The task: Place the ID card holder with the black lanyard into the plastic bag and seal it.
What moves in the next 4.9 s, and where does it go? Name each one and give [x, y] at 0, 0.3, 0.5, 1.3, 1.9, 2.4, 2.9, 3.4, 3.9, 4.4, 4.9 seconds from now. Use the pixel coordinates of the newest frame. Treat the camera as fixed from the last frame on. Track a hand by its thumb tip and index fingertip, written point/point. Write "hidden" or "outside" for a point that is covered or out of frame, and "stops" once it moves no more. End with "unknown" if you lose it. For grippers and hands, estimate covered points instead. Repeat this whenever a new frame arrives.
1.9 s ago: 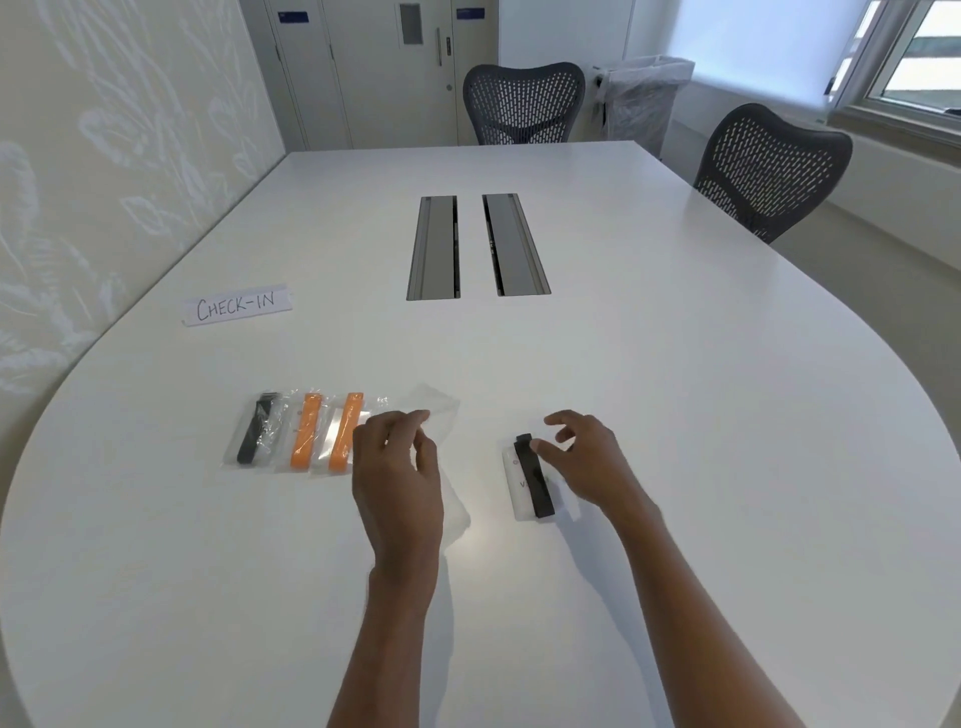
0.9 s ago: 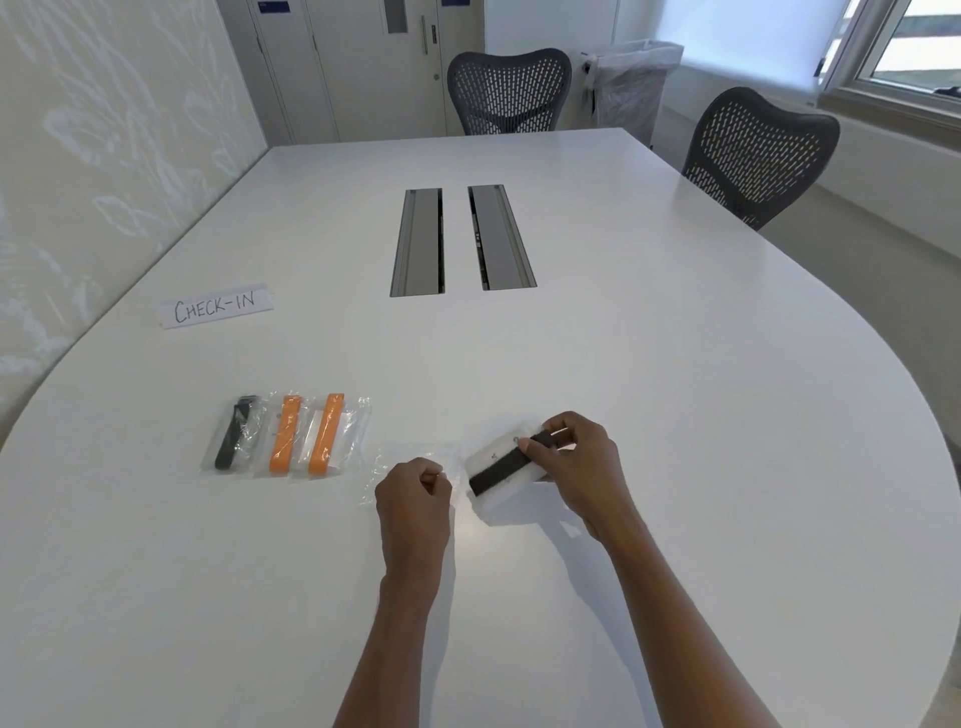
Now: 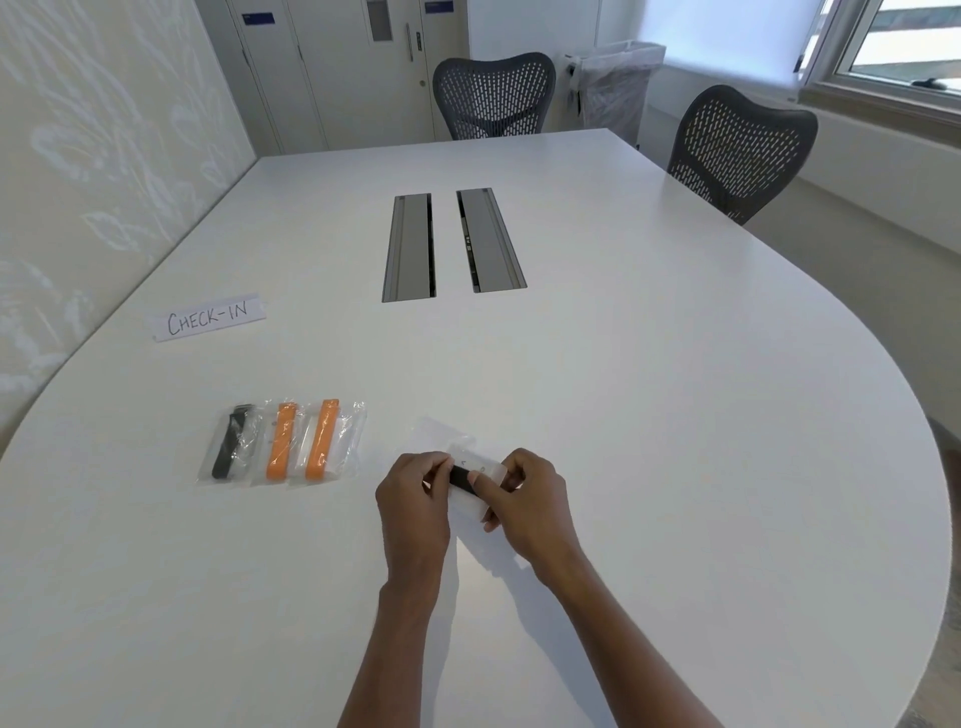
clear plastic bag: [447, 458] [457, 448] [458, 445] [475, 471] [471, 493] [469, 490] [471, 483] [477, 485] [489, 485] [473, 485] [395, 437]
ID card holder with black lanyard: [473, 479] [467, 459] [461, 451] [478, 474] [471, 496] [469, 493] [471, 488] [475, 490] [488, 491] [469, 493] [387, 438]
left hand: [444, 465]/[449, 455] [459, 463]/[467, 452] [469, 464]/[481, 460] [463, 445]/[463, 438] [435, 460]/[437, 453] [433, 454]/[437, 455] [481, 458]/[477, 430] [486, 459]/[485, 450] [495, 456]/[493, 449] [474, 460]/[477, 449] [332, 474]/[322, 448]
right hand: [474, 468]/[508, 492] [484, 468]/[499, 486] [489, 467]/[497, 470] [466, 472]/[460, 453] [493, 460]/[486, 457] [502, 452]/[500, 441] [497, 454]/[493, 447] [510, 453]/[514, 446] [517, 455]/[509, 444] [480, 500]/[475, 454] [398, 441]/[400, 424]

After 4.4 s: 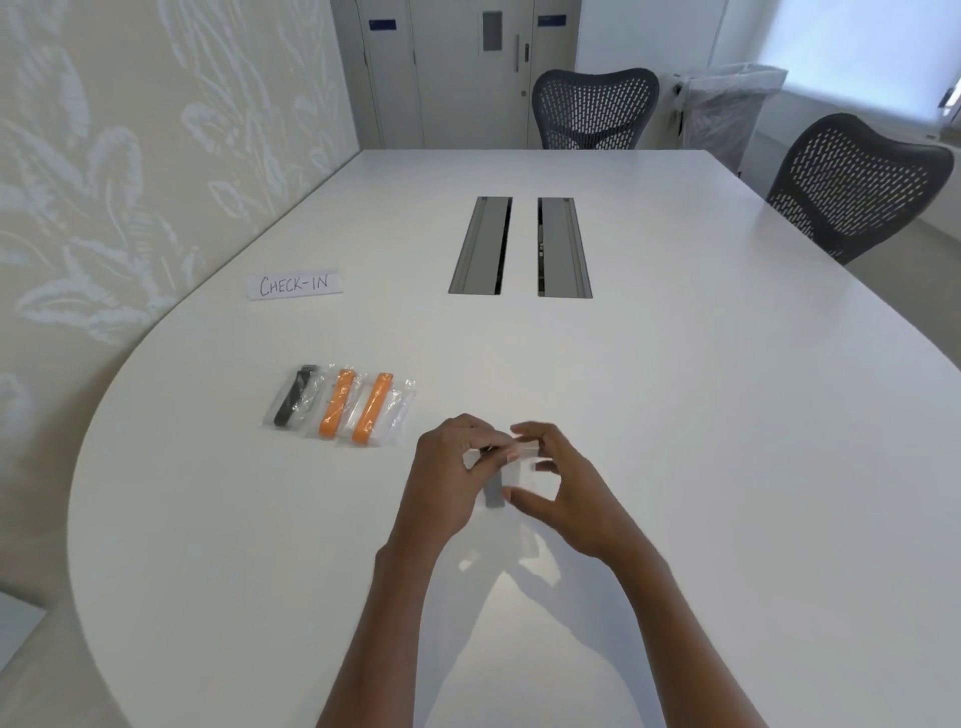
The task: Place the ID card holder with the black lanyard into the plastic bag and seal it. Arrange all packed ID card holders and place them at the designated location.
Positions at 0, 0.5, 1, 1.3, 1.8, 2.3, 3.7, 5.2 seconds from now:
clear plastic bag: [503, 471] [438, 415] [409, 402] [404, 395] [398, 399] [387, 398] [327, 412] [285, 348]
ID card holder with black lanyard: [497, 477] [435, 415] [406, 402] [403, 395] [398, 399] [387, 398] [327, 412] [284, 349]
bagged card holder with black lanyard: [294, 396] [294, 396] [294, 396] [294, 396] [294, 390] [307, 397] [287, 390] [255, 353]
bagged card holder with orange lanyard: [336, 404] [336, 404] [336, 404] [336, 404] [336, 404] [337, 401] [303, 400] [266, 350]
bagged card holder with orange lanyard: [375, 408] [375, 408] [375, 408] [375, 408] [375, 408] [371, 411] [336, 395] [294, 342]
left hand: [508, 448]/[513, 438] [376, 437]/[371, 412] [364, 466]/[365, 442] [363, 464]/[366, 436] [295, 383]/[277, 378] [320, 386]/[290, 398] [300, 401]/[298, 371] [258, 337]/[272, 326]
right hand: [507, 488]/[509, 443] [440, 419]/[445, 404] [403, 390]/[435, 382] [401, 408]/[415, 395] [379, 399]/[416, 386] [376, 393]/[409, 386] [303, 403]/[340, 382] [260, 350]/[266, 334]

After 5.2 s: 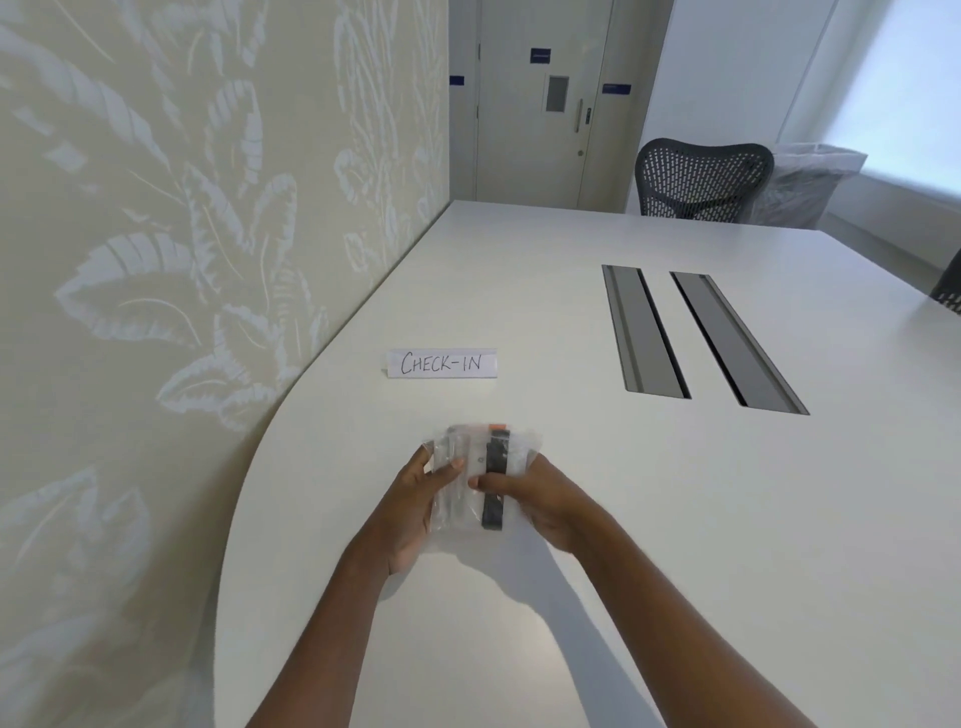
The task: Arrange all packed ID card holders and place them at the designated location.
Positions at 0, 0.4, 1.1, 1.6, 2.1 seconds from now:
clear plastic bag: [497, 480] [472, 407] [486, 395] [499, 398] [506, 401]
ID card holder with black lanyard: [495, 480] [471, 407] [483, 395] [496, 398] [506, 401]
bagged card holder with black lanyard: [446, 477] [417, 411] [403, 397] [383, 400] [379, 393]
bagged card holder with orange lanyard: [467, 477] [440, 404] [432, 400] [420, 403] [420, 403]
bagged card holder with orange lanyard: [495, 465] [464, 419] [466, 403] stops
left hand: [461, 461]/[467, 440] [436, 411]/[435, 398] [406, 378]/[396, 394] [382, 396]/[366, 381] [419, 415]/[404, 396]
right hand: [469, 483]/[465, 454] [444, 407]/[451, 405] [472, 393]/[485, 389] [482, 396]/[500, 389] [491, 399]/[525, 368]

